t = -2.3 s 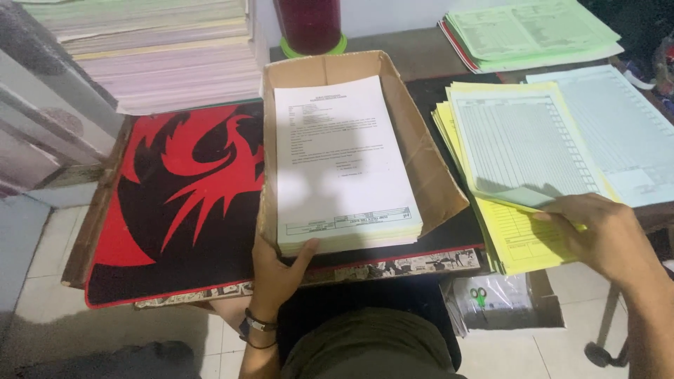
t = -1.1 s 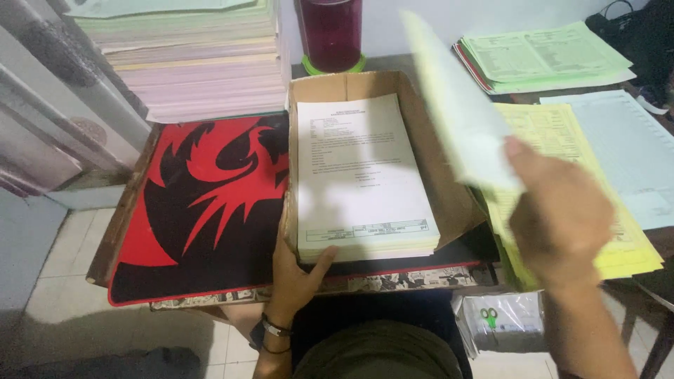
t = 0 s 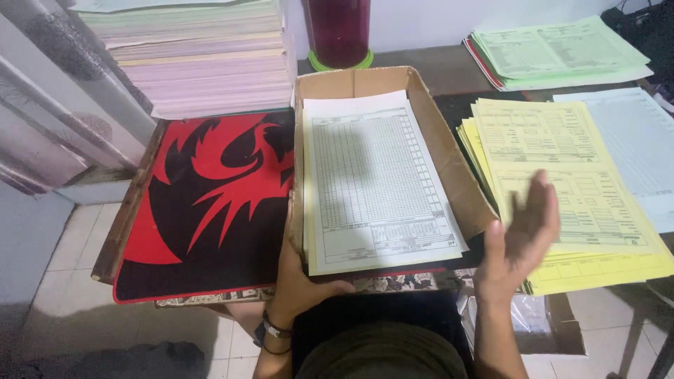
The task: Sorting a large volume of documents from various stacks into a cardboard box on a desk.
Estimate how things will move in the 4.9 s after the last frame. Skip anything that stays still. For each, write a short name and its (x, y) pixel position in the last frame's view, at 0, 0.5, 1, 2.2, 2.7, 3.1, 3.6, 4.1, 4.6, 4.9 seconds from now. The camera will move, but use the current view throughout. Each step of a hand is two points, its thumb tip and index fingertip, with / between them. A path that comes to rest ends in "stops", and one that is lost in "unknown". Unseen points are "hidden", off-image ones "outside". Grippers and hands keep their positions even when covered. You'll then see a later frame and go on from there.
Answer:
pale blue grid form set with yellow backing sheet: (377, 181) (368, 170) (368, 171) (370, 169) stops
comic-covered sliding desk tray: (369, 284) (369, 284) (369, 284) (369, 284) (369, 284) (369, 284) (369, 284) (330, 282) (335, 282) (335, 300)
left hand: (353, 283)/(293, 204) (339, 248)/(296, 199) (340, 258)/(287, 201) (327, 265)/(304, 219) (323, 271)/(298, 231) (265, 253)/(267, 240) (272, 270)/(268, 242) (301, 305)/(285, 274) (289, 290)/(293, 281) (290, 315)/(296, 286)
right hand: (491, 219)/(537, 185) (424, 237)/(449, 189) (429, 235)/(448, 187) (394, 261)/(376, 218) (390, 263)/(378, 234) (440, 222)/(473, 204) (446, 205)/(447, 188) (375, 303)/(357, 283) (391, 288)/(386, 271) (397, 313)/(379, 287)

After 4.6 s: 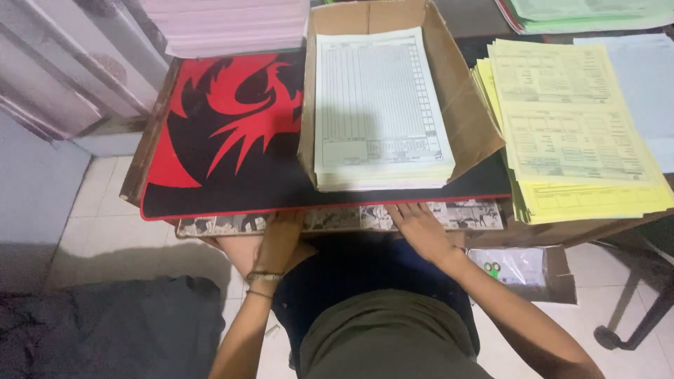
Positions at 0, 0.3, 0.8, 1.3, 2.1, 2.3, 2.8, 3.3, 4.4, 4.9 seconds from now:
comic-covered sliding desk tray: (341, 220) (341, 233) (342, 249) (339, 253) (339, 253) (339, 253) (339, 253) (339, 253) (340, 242) (339, 228)
left hand: (298, 224)/(302, 216) (299, 244)/(305, 216) (310, 296)/(307, 242) (355, 212)/(340, 219) (288, 201)/(278, 209) (262, 216)/(253, 219) (258, 206)/(248, 202) (245, 215)/(228, 214) (277, 253)/(274, 237) (293, 248)/(283, 233)
right hand: (393, 227)/(390, 211) (398, 244)/(383, 219) (397, 271)/(387, 239) (346, 226)/(347, 217) (388, 202)/(391, 202) (392, 196)/(395, 197) (416, 198)/(419, 201) (440, 211)/(456, 199) (420, 276)/(418, 246) (419, 247)/(420, 223)

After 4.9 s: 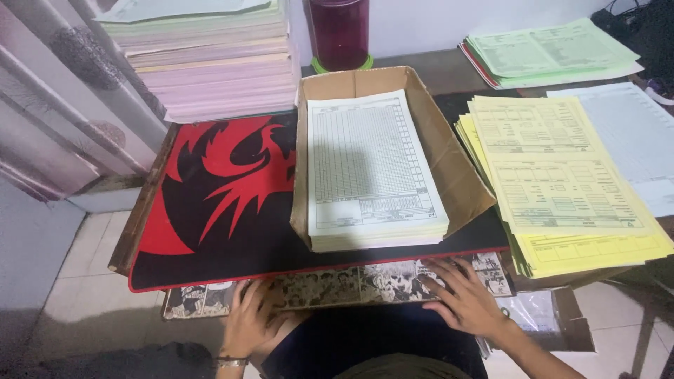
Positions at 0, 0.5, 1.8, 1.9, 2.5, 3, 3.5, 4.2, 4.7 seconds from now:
comic-covered sliding desk tray: (337, 287) (339, 278) (343, 263) stops
left hand: (289, 312)/(278, 296) (289, 291)/(284, 278) (258, 246)/(255, 229) (277, 217)/(262, 190) (336, 209)/(295, 153) (346, 236)/(292, 162) (345, 235)/(294, 161) (325, 205)/(299, 164) (331, 191)/(296, 162)
right hand: (422, 307)/(420, 280) (422, 286)/(417, 262) (483, 220)/(521, 196) (469, 201)/(522, 164) (413, 207)/(449, 148) (405, 236)/(446, 151) (413, 219)/(447, 150) (422, 202)/(445, 194) (422, 212)/(445, 195)

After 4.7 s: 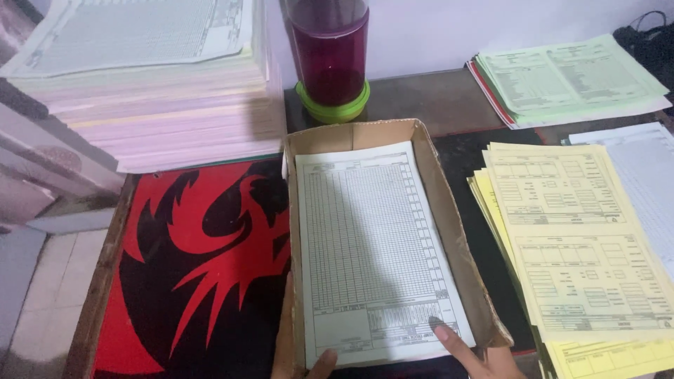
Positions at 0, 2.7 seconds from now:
open cardboard box: (386, 242) (406, 273)
pale blue grid form set with yellow backing sheet: (375, 251) (385, 271)
thick stack of collated documents: (376, 256) (387, 280)
left hand: (335, 346)/(287, 275) (333, 347)/(296, 294)

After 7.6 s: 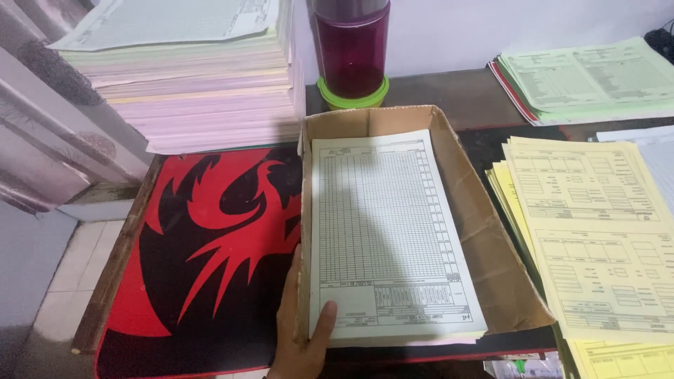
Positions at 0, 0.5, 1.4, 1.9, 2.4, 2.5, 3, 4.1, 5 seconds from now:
open cardboard box: (405, 226) (403, 230) (398, 225) (374, 223) (385, 221) (395, 219) (403, 234) (398, 217) (402, 227)
thick stack of collated documents: (388, 239) (388, 239) (391, 234) (379, 229) (384, 227) (387, 224) (389, 237) (381, 227) (387, 242)
left hand: (331, 301)/(299, 247) (328, 302)/(298, 247) (274, 252)/(306, 214) (279, 276)/(285, 258) (285, 255)/(283, 242) (287, 253)/(293, 236) (285, 269)/(308, 242) (262, 284)/(288, 243) (374, 348)/(368, 304)

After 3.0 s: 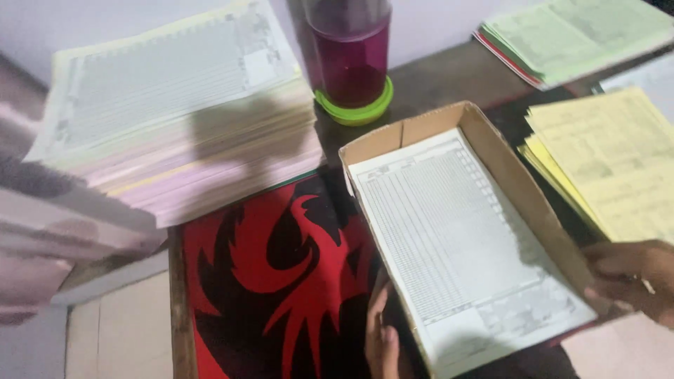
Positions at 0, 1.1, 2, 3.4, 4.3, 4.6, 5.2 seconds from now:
open cardboard box: (469, 240) (490, 239) (499, 248) stops
pale blue grid form set with yellow backing sheet: (461, 247) (476, 251) (479, 254) (481, 252) (477, 252) (472, 248) (472, 247)
thick stack of collated documents: (463, 252) (492, 262) (493, 270) (517, 279) (513, 283) (505, 277) (505, 276)
left hand: (391, 332)/(388, 287) (405, 375)/(388, 306) (505, 373)/(495, 338) (514, 359)/(503, 334) (509, 356)/(505, 339) (492, 352)/(497, 339) (498, 368)/(502, 327)
right hand: (597, 287)/(590, 276) (608, 275)/(625, 268) (553, 353)/(554, 327) (564, 357)/(567, 325) (569, 344)/(558, 320) (580, 336)/(554, 319) (580, 332)/(553, 317)

